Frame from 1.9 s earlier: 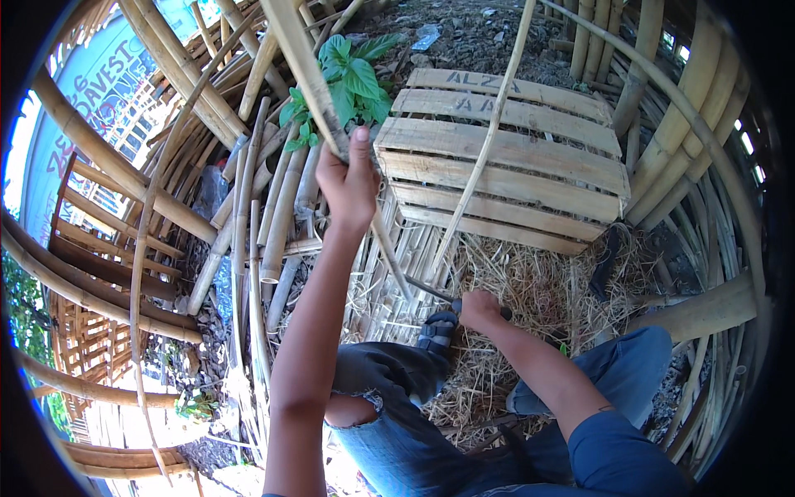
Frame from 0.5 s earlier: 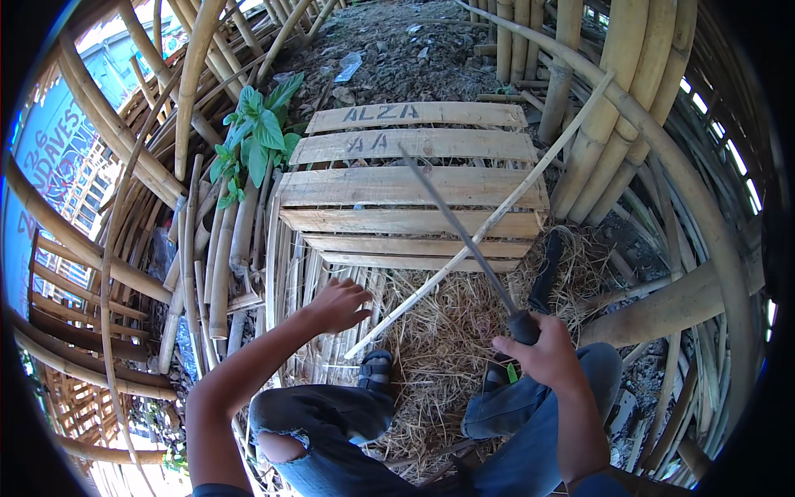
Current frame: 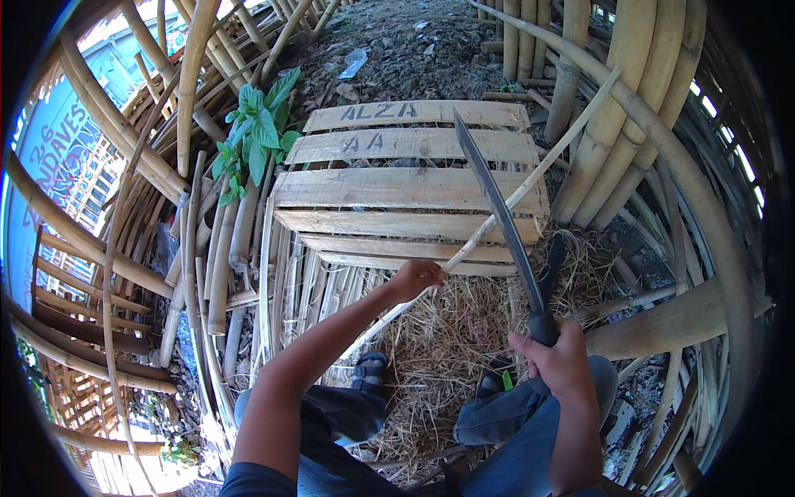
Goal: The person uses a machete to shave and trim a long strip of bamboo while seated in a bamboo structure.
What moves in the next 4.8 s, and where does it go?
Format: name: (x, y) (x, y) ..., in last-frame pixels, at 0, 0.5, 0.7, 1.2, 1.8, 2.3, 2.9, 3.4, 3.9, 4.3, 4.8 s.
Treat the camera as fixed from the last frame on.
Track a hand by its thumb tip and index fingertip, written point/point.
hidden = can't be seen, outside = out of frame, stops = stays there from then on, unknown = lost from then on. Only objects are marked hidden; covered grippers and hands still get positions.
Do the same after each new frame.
machete with black handle: (509, 230) (545, 199) (537, 192) (506, 196) (518, 192) (506, 193) (355, 294) (334, 379) (365, 336) (354, 348) (354, 370)
long thin bamboo strip: (492, 220) (431, 197) (352, 170) (244, 84) (312, 82) (205, 110) (287, 367) (317, 409) (280, 410) (274, 412) (306, 460)
left hand: (444, 276)/(444, 278) (405, 234)/(413, 242) (358, 214)/(372, 220) (288, 233)/(297, 221) (300, 248)/(296, 244) (203, 251)/(243, 256) (326, 343)/(347, 365) (359, 397)/(361, 400) (349, 395)/(350, 405) (341, 397)/(350, 407) (344, 461)/(351, 464)
right hand: (515, 335)/(529, 344) (523, 317)/(537, 328) (518, 311)/(531, 322) (500, 310)/(514, 316) (503, 305)/(508, 312) (500, 311)/(507, 316) (427, 376)/(459, 363) (397, 417)/(430, 401) (425, 370)/(455, 364) (417, 391)/(451, 384) (421, 399)/(454, 386)

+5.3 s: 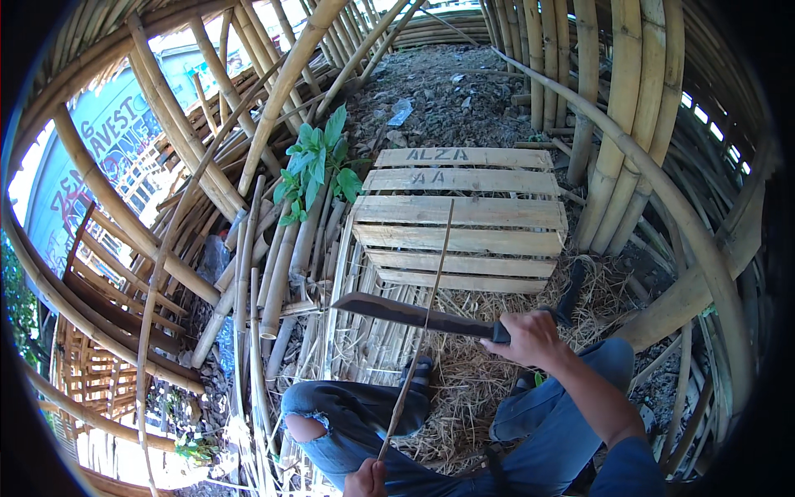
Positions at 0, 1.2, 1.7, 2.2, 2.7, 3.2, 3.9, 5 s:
machete with black handle: (425, 318) (461, 287) (473, 279) (434, 334) (420, 345) (414, 347) (419, 334) (431, 322)
long thin bamboo strip: (421, 338) (420, 374) (414, 382) (396, 378) (407, 374) (405, 367) (406, 367) (409, 377)
left hand: (379, 481)/(379, 467) outside/(370, 492) outside outside outside (372, 494)/(385, 496) (361, 496)/outside (382, 496)/outside
right hand: (480, 349)/(506, 337) (501, 318)/(523, 309) (511, 311)/(532, 306) (484, 356)/(506, 347) (483, 362)/(503, 346) (478, 367)/(499, 351) (479, 355)/(501, 345) (482, 352)/(502, 343)

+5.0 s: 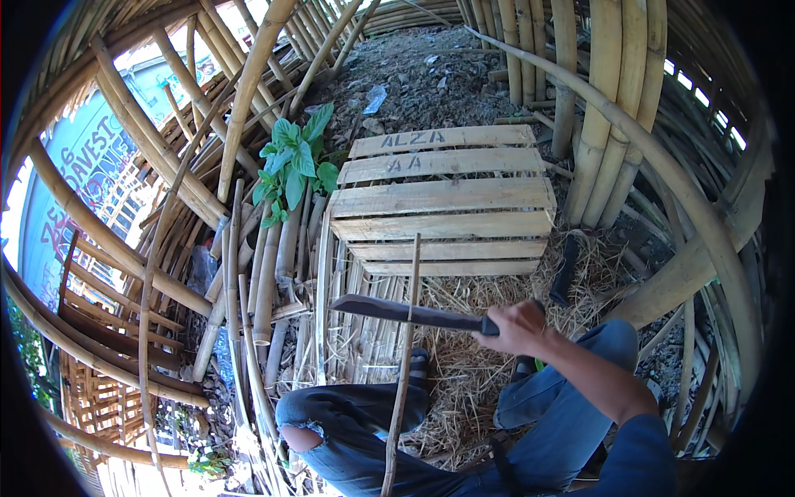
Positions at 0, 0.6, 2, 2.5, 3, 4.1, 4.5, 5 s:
machete with black handle: (420, 316) (425, 307) (420, 332) (455, 286) (479, 242) (435, 308) (409, 399) (407, 407)
long thin bamboo strip: (404, 373) (405, 377) (402, 389) (398, 368) (408, 372) (420, 374) stops
left hand: (389, 496)/outside outside outside outside (369, 495)/outside (405, 459)/(420, 475) (416, 460)/(430, 475) (416, 462)/(428, 477)
right hand: (476, 342)/(496, 331) (483, 328)/(502, 318) (486, 327)/(503, 317) (494, 319)/(517, 316) (515, 292)/(535, 302) (493, 347)/(519, 343) (481, 405)/(504, 387) (481, 410)/(501, 393)

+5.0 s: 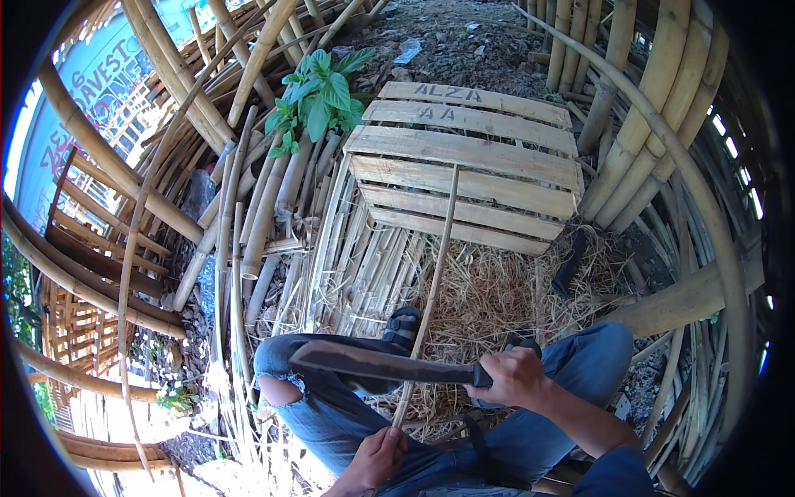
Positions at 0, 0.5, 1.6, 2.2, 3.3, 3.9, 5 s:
machete with black handle: (397, 368) (396, 353) (395, 357) (390, 368) (434, 195) (416, 227) (421, 266)
long thin bamboo strip: (421, 335) (420, 333) (425, 336) (421, 338) (261, 295) (250, 291) (248, 265)
slatted wooden crate marked ALZA: (463, 160) (463, 160) (463, 160) (463, 160) (463, 160) (465, 161) (467, 181)
left hand: (396, 428)/(405, 446) (390, 428)/(401, 449) (396, 422)/(406, 444) (392, 429)/(402, 448) (323, 449)/(314, 443) (313, 453)/(312, 447) (302, 445)/(303, 443)
right hand: (472, 384)/(496, 371) (471, 381)/(497, 369) (466, 380)/(492, 367) (459, 393)/(485, 379) (455, 245)/(462, 242) (457, 241)/(460, 230) (458, 278)/(460, 268)

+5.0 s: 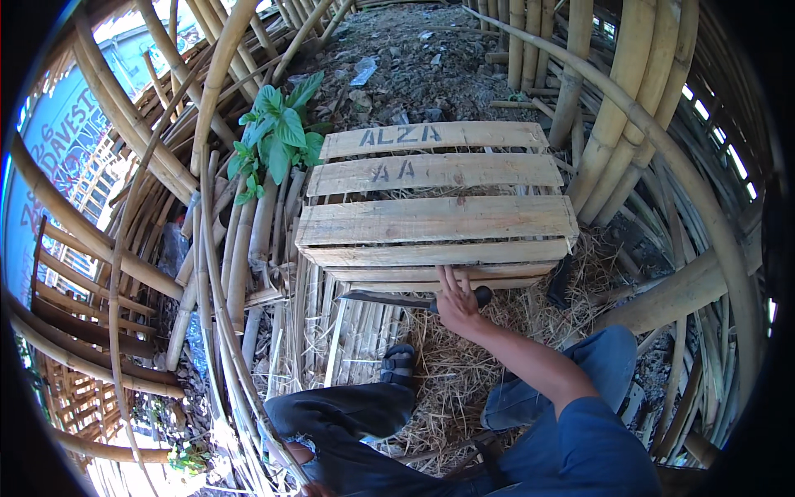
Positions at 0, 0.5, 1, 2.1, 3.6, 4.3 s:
machete with black handle: (404, 302) (488, 272) (528, 230) (502, 253) (368, 431) (368, 431)
long thin bamboo strip: (229, 329) (393, 376) (405, 377) (420, 382) (388, 389) (390, 389)
left hand: (319, 496)/(319, 494) outside outside outside (386, 455)/(403, 475) (390, 455)/(405, 475)
right hand: (444, 308)/(445, 297) (548, 317)/(549, 306) (556, 298)/(570, 297) (547, 315)/(560, 311) (461, 441)/(480, 425) (458, 428)/(474, 417)

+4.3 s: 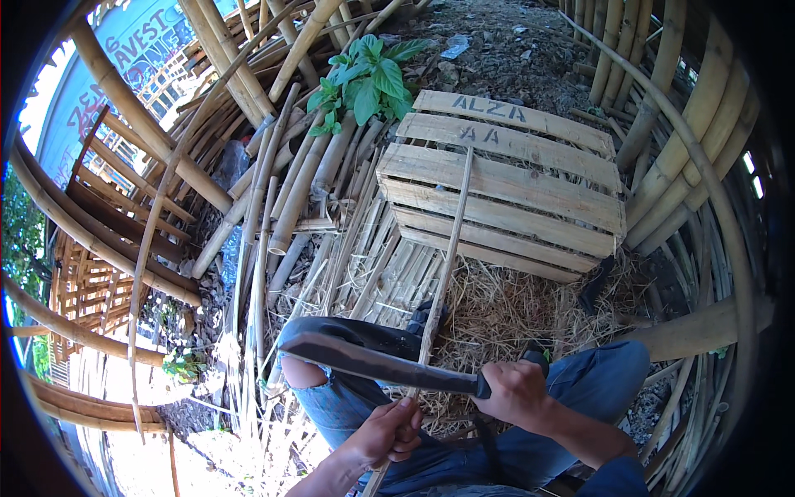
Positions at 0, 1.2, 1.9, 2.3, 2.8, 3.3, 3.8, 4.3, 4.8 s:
machete with black handle: (391, 369) (397, 345) (403, 359) (412, 340) (405, 329) (394, 370) (401, 366) (427, 302) (438, 288)
long thin bamboo strip: (430, 329) (432, 317) (432, 319) (434, 321) (434, 315) (433, 318) (439, 316) stops
right hand: (475, 389)/(495, 381) (475, 382)/(493, 370) (488, 371)/(501, 361) (493, 362)/(505, 354) (481, 372)/(495, 363) (487, 367)/(499, 359) (492, 356)/(504, 348) (500, 334)/(509, 325) (508, 323)/(518, 313)

